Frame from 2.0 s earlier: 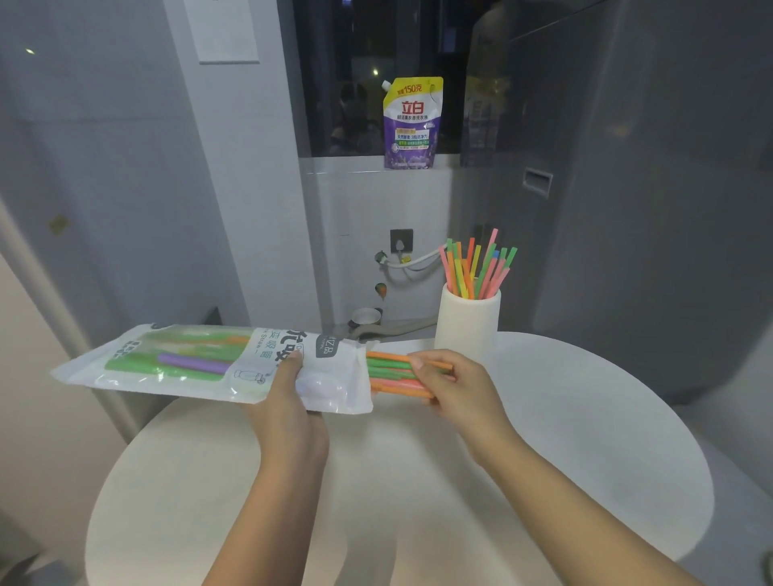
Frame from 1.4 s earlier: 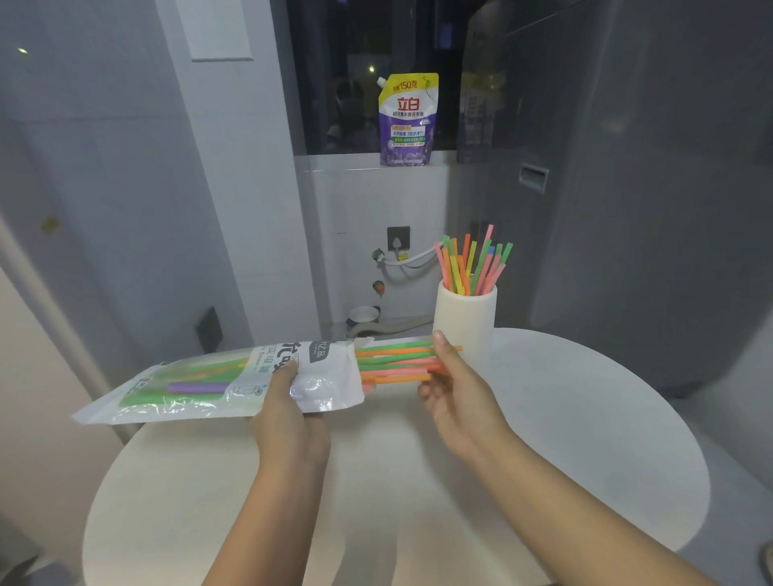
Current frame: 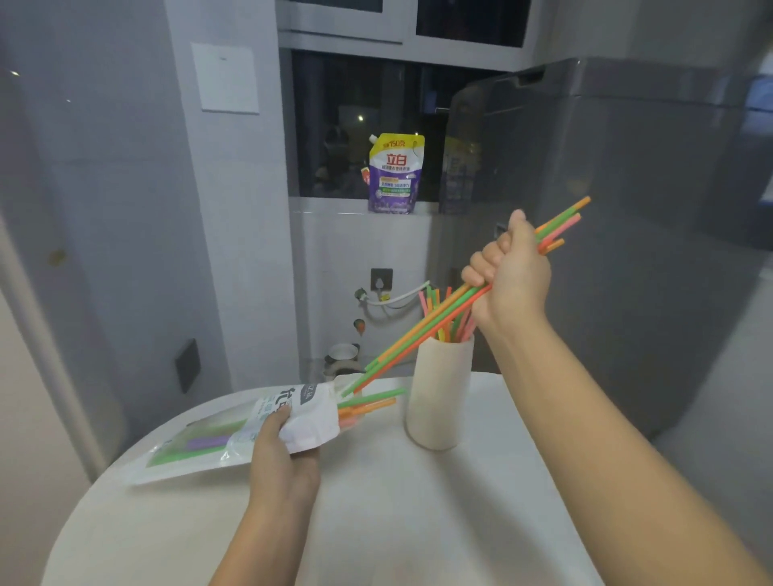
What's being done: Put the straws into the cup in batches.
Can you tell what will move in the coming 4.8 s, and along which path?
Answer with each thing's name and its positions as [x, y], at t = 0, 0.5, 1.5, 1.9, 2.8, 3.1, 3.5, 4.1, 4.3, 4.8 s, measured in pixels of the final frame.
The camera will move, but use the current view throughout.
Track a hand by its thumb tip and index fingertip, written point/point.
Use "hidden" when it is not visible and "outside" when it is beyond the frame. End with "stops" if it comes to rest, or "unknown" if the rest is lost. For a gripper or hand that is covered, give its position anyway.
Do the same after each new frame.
plastic straw bag: [242, 433] [241, 431] [238, 429] [243, 427] [241, 427] [240, 427] [239, 426] [241, 426] [243, 425] [234, 417]
bunch of orange, green and red straws: [471, 294] [544, 212] [508, 209] [493, 239] [468, 295] [459, 314] [450, 320] stops
right hand: [512, 211]/[512, 255] [571, 123]/[570, 169] [509, 123]/[506, 170] [494, 172]/[488, 211] [446, 257]/[450, 269] [455, 255]/[463, 235] [457, 286]/[453, 282] [435, 302]/[435, 278] [436, 307]/[429, 285] [379, 399]/[362, 395]

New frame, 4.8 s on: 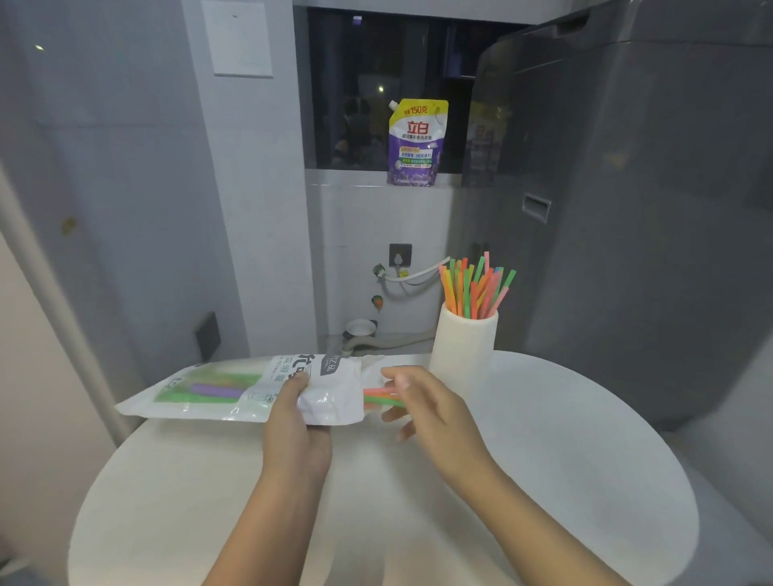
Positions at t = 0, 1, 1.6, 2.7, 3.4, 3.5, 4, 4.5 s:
plastic straw bag: [248, 390] [208, 345] [219, 383] [245, 391] [258, 410] [258, 408] stops
bunch of green, orange and pink straws: [378, 396] [388, 405] [392, 385] [405, 375] [476, 284] [491, 261] [576, 179] [525, 223]
left hand: [315, 370]/[308, 356] [299, 355]/[267, 331] [298, 363]/[265, 354] [318, 373]/[287, 366] [308, 377]/[300, 365] stops
right hand: [395, 376]/[377, 372] [404, 381]/[394, 397] [424, 356]/[423, 374] [416, 346]/[395, 345] [525, 188]/[524, 240] [534, 158]/[529, 211] [611, 71]/[598, 122] [537, 142]/[533, 184]

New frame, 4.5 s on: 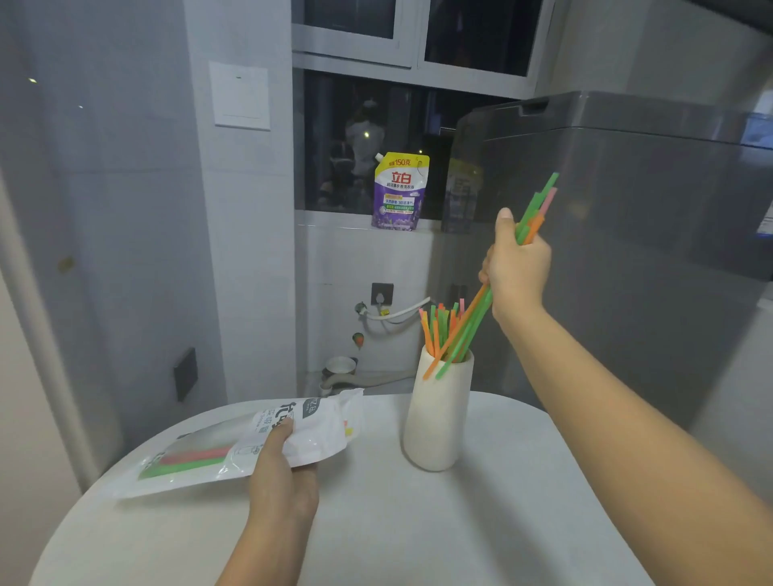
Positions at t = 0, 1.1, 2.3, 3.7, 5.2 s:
plastic straw bag: [242, 445] [244, 441] [242, 438] [247, 437] [257, 429]
bunch of green, orange and pink straws: [495, 278] [498, 270] [481, 301] [516, 276] [458, 336]
left hand: [295, 418]/[284, 408] [294, 414]/[283, 403] [292, 414]/[281, 404] [296, 411]/[285, 398] [308, 409]/[305, 397]
right hand: [504, 210]/[501, 246] [504, 202]/[497, 238] [474, 248]/[462, 270] [553, 186]/[514, 224] [414, 369]/[403, 358]

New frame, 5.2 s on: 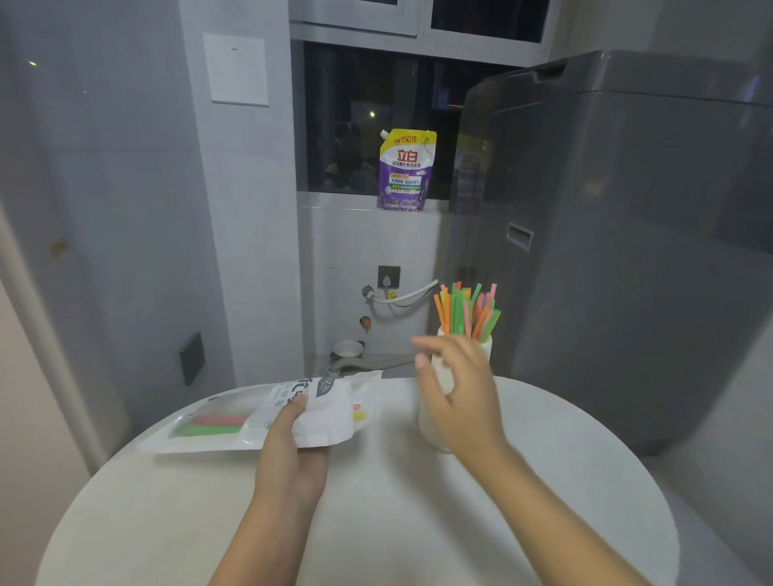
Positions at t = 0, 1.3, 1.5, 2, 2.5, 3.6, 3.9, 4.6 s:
plastic straw bag: [260, 414] [239, 418] [235, 420] [228, 419] [241, 421] [260, 425] [257, 423] [262, 420]
bunch of pink, purple and green straws: hidden [385, 411] [389, 404] [388, 404] [409, 405] [569, 231] [546, 230] [523, 230]
left hand: [312, 394]/[308, 382] [305, 400]/[290, 387] [301, 401]/[287, 388] [298, 404]/[277, 393] [309, 406]/[293, 392] [317, 407]/[308, 391] stops
right hand: [421, 353]/[409, 342] [398, 393]/[407, 389] [416, 384]/[428, 380] [415, 377]/[412, 388] [436, 363]/[418, 378] [595, 153]/[607, 182] [565, 146]/[569, 178] [537, 151]/[531, 176]

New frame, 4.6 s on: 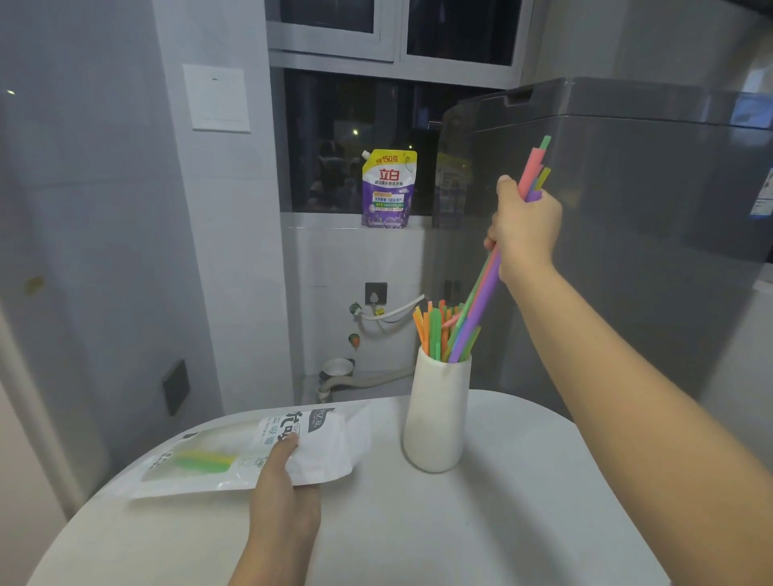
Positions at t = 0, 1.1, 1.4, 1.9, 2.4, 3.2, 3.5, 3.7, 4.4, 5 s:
bunch of pink, purple and green straws: [499, 251] [475, 256] [471, 275] [466, 291] [464, 276] [463, 281] [460, 286] [461, 275] [457, 306] [461, 312]
thick purple straw: hidden hidden hidden hidden hidden hidden hidden hidden [473, 312] [484, 326]
right hand: [507, 176]/[503, 201] [474, 176]/[482, 192] [469, 212]/[473, 227] [450, 242]/[455, 254] [451, 217]/[457, 228] [452, 226]/[460, 248] [442, 238]/[453, 255] [446, 218]/[455, 231] [436, 268]/[451, 286] [442, 273]/[450, 291]

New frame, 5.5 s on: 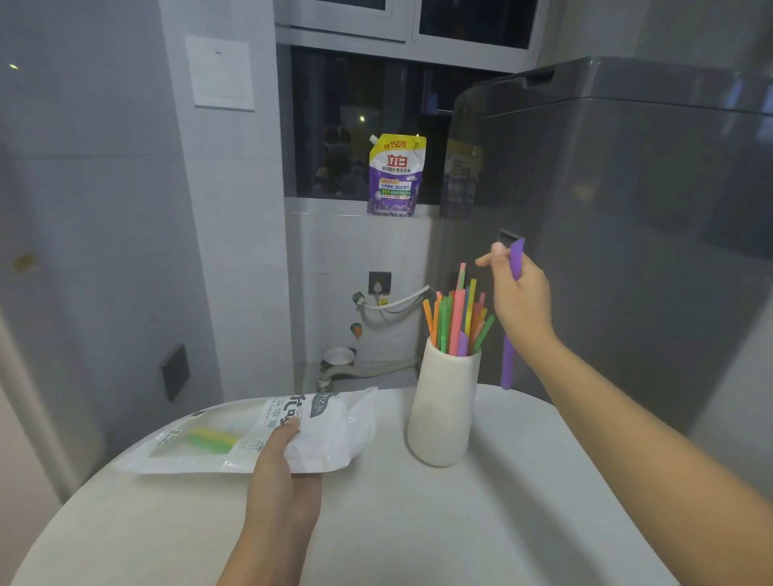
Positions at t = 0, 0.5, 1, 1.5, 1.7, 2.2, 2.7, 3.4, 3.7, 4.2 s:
plastic straw bag: [250, 436] [248, 436] [247, 436] [248, 436] [249, 436] [265, 430] [264, 370] [259, 394] [248, 398] [232, 425]
thick purple straw: [512, 314] [495, 284] [471, 300] hidden hidden hidden hidden hidden hidden hidden
thick yellow straw: [214, 435] [211, 436] [210, 436] [212, 435] [213, 436] [227, 426] [242, 337] [392, 575] [388, 568] [420, 565]
thick green straw: [208, 443] [205, 444] [204, 444] [206, 443] [206, 444] [221, 434] [233, 342] outside stops
left hand: [306, 415]/[302, 398] [303, 416]/[300, 398] [302, 416]/[299, 398] [303, 415]/[300, 396] [304, 417]/[300, 399] [313, 413]/[315, 396] [336, 404]/[315, 380] [300, 420]/[280, 404] [301, 416]/[276, 404] [288, 420]/[273, 416]
right hand: [498, 243]/[480, 263] [508, 209]/[479, 254] [453, 281]/[478, 246] [452, 309]/[452, 280] [443, 319]/[445, 287] [439, 338]/[430, 309] [396, 421]/[366, 435] [376, 428]/[353, 464] [373, 428]/[359, 468] [384, 480]/[369, 478]

